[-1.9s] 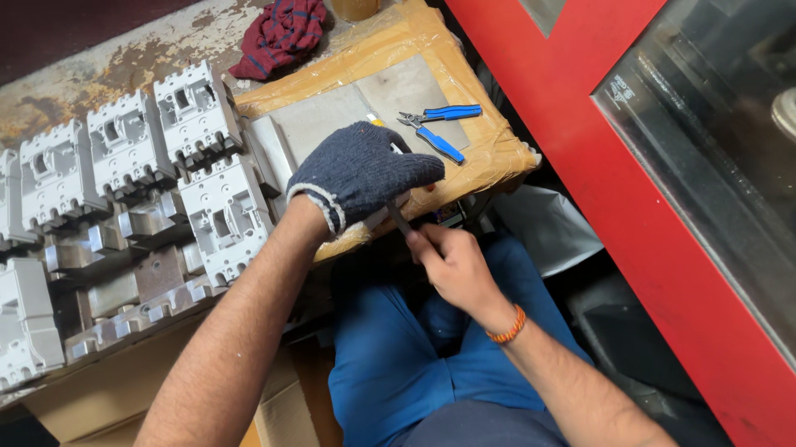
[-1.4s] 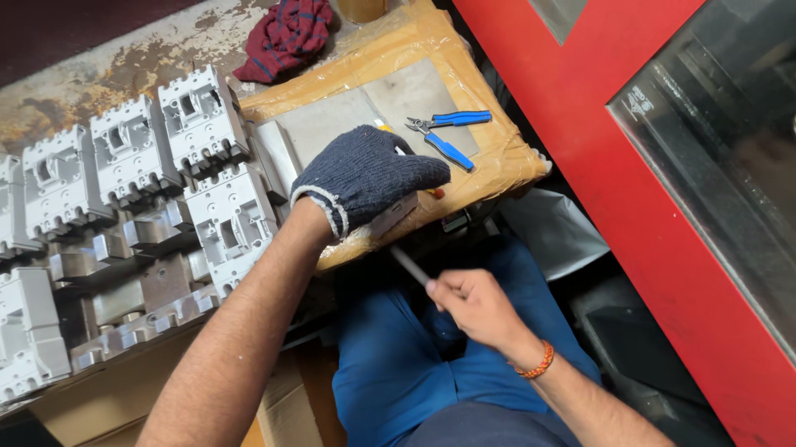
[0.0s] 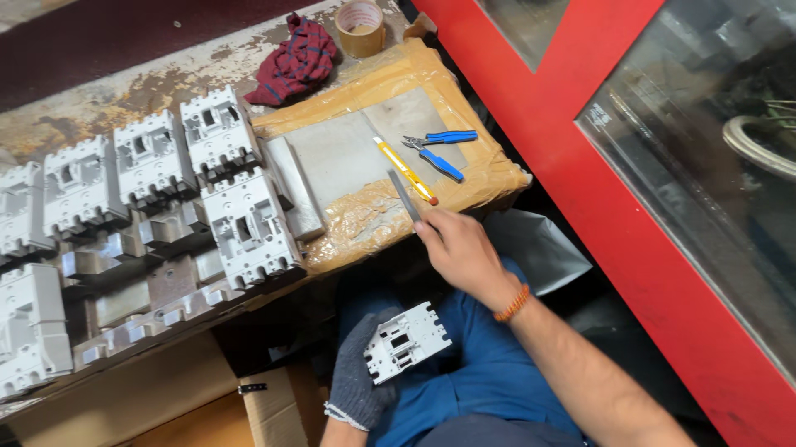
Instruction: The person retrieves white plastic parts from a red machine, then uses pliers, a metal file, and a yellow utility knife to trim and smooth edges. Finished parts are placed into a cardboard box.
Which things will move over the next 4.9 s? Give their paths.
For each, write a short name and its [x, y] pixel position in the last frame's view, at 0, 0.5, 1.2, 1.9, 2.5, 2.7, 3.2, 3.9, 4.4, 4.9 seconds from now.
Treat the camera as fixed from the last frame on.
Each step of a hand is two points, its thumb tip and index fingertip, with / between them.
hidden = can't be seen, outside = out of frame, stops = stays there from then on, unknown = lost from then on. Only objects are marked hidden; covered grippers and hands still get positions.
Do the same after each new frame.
white plastic breaker housing: [407, 341] [407, 341] [410, 344] [418, 345] [389, 337] [387, 337] [390, 337] [388, 339] stops
flat metal file: [407, 201] [387, 195] stops
yellow utility knife: [407, 171] [393, 159] [485, 318] [475, 319] [477, 343] [478, 342] [479, 343] [477, 345] stops
left hand: [370, 321]/[391, 318] [369, 321]/[388, 316] [362, 325]/[392, 315] [436, 370]/[434, 317] [378, 345]/[400, 312] [374, 344]/[397, 311] [376, 346]/[395, 312] [376, 347]/[398, 313] [386, 355]/[402, 311] [380, 353]/[404, 312]
right hand: [418, 227]/[422, 226] [392, 167]/[406, 168] [470, 327]/[465, 324] [472, 330]/[463, 337] [459, 341]/[465, 332] [459, 341]/[467, 332] [459, 343]/[468, 335] [460, 343]/[469, 333] [458, 355]/[462, 346] [458, 347]/[464, 338]

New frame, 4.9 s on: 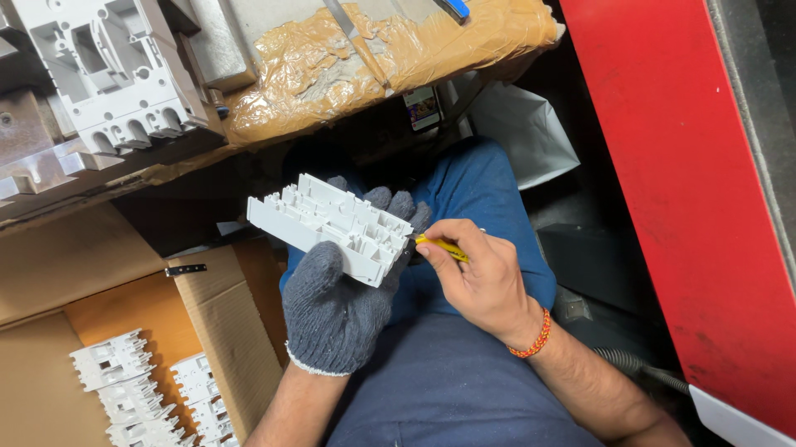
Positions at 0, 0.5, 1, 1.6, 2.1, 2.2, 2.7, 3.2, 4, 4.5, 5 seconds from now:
white plastic breaker housing: [331, 228] [326, 226] [327, 222] [340, 227] [339, 222] [340, 225] [339, 225] [366, 254] [427, 320] [423, 320] [420, 318]
yellow utility knife: [443, 248] [428, 264] [441, 263] [432, 281] [420, 318] [438, 288] [435, 300] [488, 233] [424, 269] [446, 246] [459, 255]
left hand: [323, 248]/[361, 198] [322, 248]/[346, 190] [319, 237]/[339, 187] [343, 240]/[378, 200] [358, 237]/[354, 187] [360, 238]/[358, 189] [366, 235]/[363, 196] [349, 258]/[389, 221] [428, 320]/[438, 301] [426, 320]/[450, 295] [421, 315]/[446, 294]
right hand: [423, 244]/[432, 234] [411, 258]/[417, 250] [422, 259]/[425, 247] [411, 284]/[412, 271] [397, 338]/[397, 322] [402, 303]/[407, 285] [410, 277]/[419, 276] [461, 231]/[460, 222] [432, 276]/[418, 258] [453, 253]/[442, 235] [470, 260]/[458, 246]

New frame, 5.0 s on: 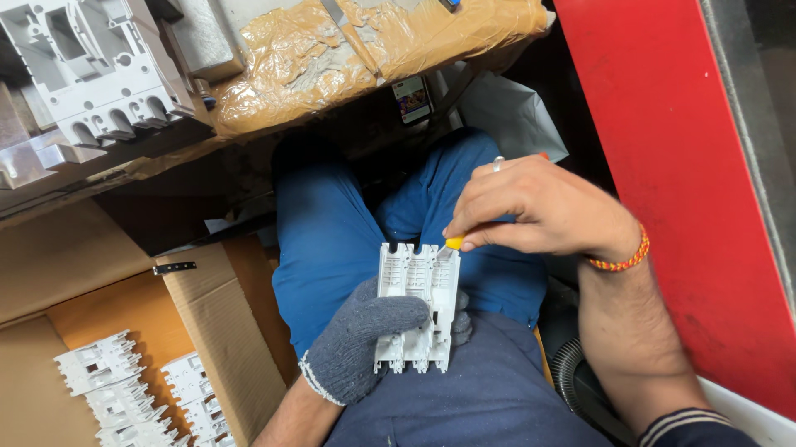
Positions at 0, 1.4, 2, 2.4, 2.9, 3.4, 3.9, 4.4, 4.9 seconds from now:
white plastic breaker housing: [417, 308] [363, 274] [379, 307] [384, 309] [385, 309] [372, 275] [318, 249] [319, 229] [275, 244]
yellow utility knife: [455, 243] [452, 232] [397, 287] [403, 292] [404, 290] [440, 257] [399, 283] [421, 248] [418, 210]
left hand: [418, 305]/[441, 284] [329, 249]/[374, 214] [395, 294]/[395, 278] [401, 294]/[404, 276] [398, 288]/[404, 272] [341, 255]/[382, 231] [284, 279]/[317, 209] [349, 261]/[315, 211] [324, 261]/[273, 192]
right hand: [466, 248]/[453, 235] [442, 238]/[426, 210] [414, 290]/[398, 280] [414, 292]/[407, 287] [414, 292]/[411, 283] [441, 264]/[429, 245] [397, 290]/[391, 271] [395, 250]/[396, 240] [412, 214]/[418, 211]

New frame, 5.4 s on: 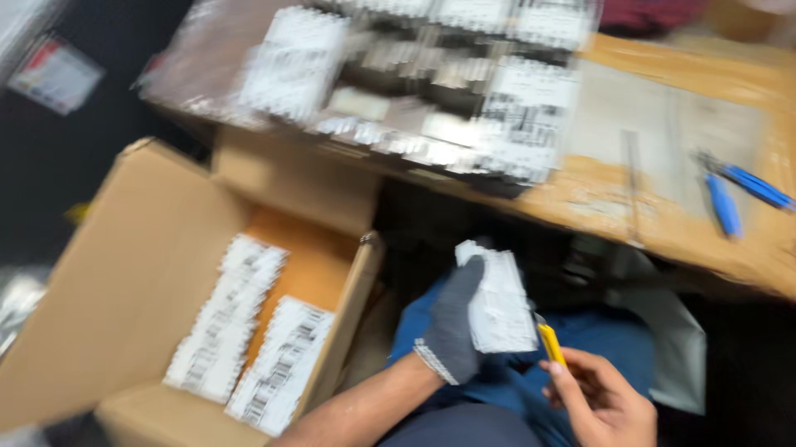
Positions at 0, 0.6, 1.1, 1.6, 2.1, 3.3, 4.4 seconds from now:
white plastic breaker housing: [500, 298] [496, 320] [503, 327] [474, 230] [400, 61] [365, 99] [365, 99]
yellow utility knife: [551, 345] [688, 214] [665, 189] stops
white plastic breaker housing: [527, 118] [527, 118] [527, 118] [527, 118] [527, 118] [527, 118] [266, 255]
left hand: [475, 267]/[496, 265] [491, 277]/[531, 288] [505, 287]/[531, 282] [518, 243]/[489, 156] [416, 80]/[394, 43] [515, 115]/[469, 110] [249, 245]/[257, 242]
right hand: [560, 367]/[560, 353] [673, 227]/[718, 191] [599, 313]/[610, 300] [563, 325]/[571, 319] stops

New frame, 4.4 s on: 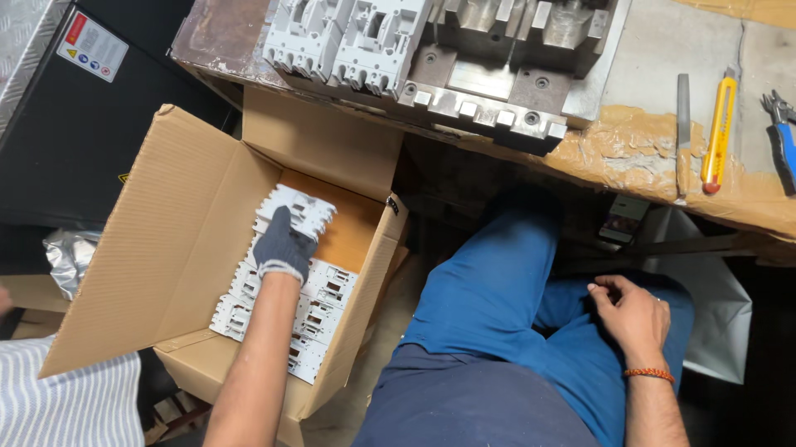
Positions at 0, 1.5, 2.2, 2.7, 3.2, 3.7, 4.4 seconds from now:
white plastic breaker housing: [296, 215] [307, 194] [314, 198] stops
left hand: [280, 206]/[287, 203] [299, 193]/[306, 183] [616, 315]/[625, 287] [584, 260]/[581, 264] [577, 250]/[569, 254] [576, 250]/[572, 263] [589, 258]/[586, 276]
right hand: [592, 287]/[601, 281] [587, 285]/[595, 283] [573, 307]/[578, 300] [572, 311]/[581, 302] [549, 322]/[567, 319] [565, 294]/[573, 295] outside

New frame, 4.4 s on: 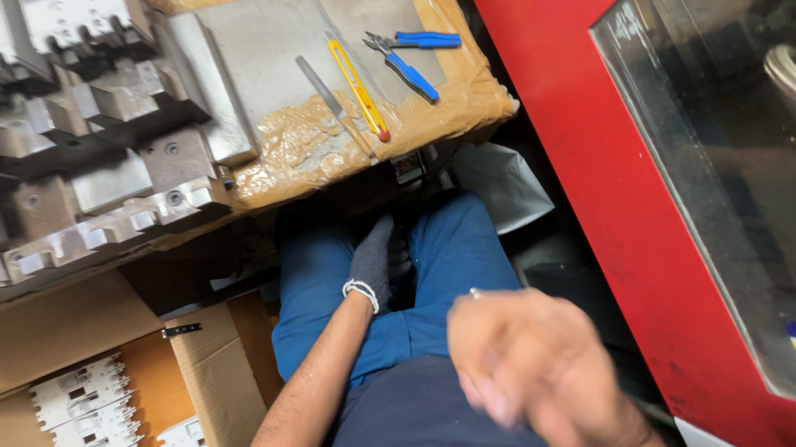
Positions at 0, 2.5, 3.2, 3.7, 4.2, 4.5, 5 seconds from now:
left hand: [386, 219]/[401, 230] [398, 230]/[407, 239] [399, 230]/[407, 239] [405, 232]/[410, 243] [414, 253]/[409, 245] [408, 245]/[412, 244] [388, 224]/[399, 234]

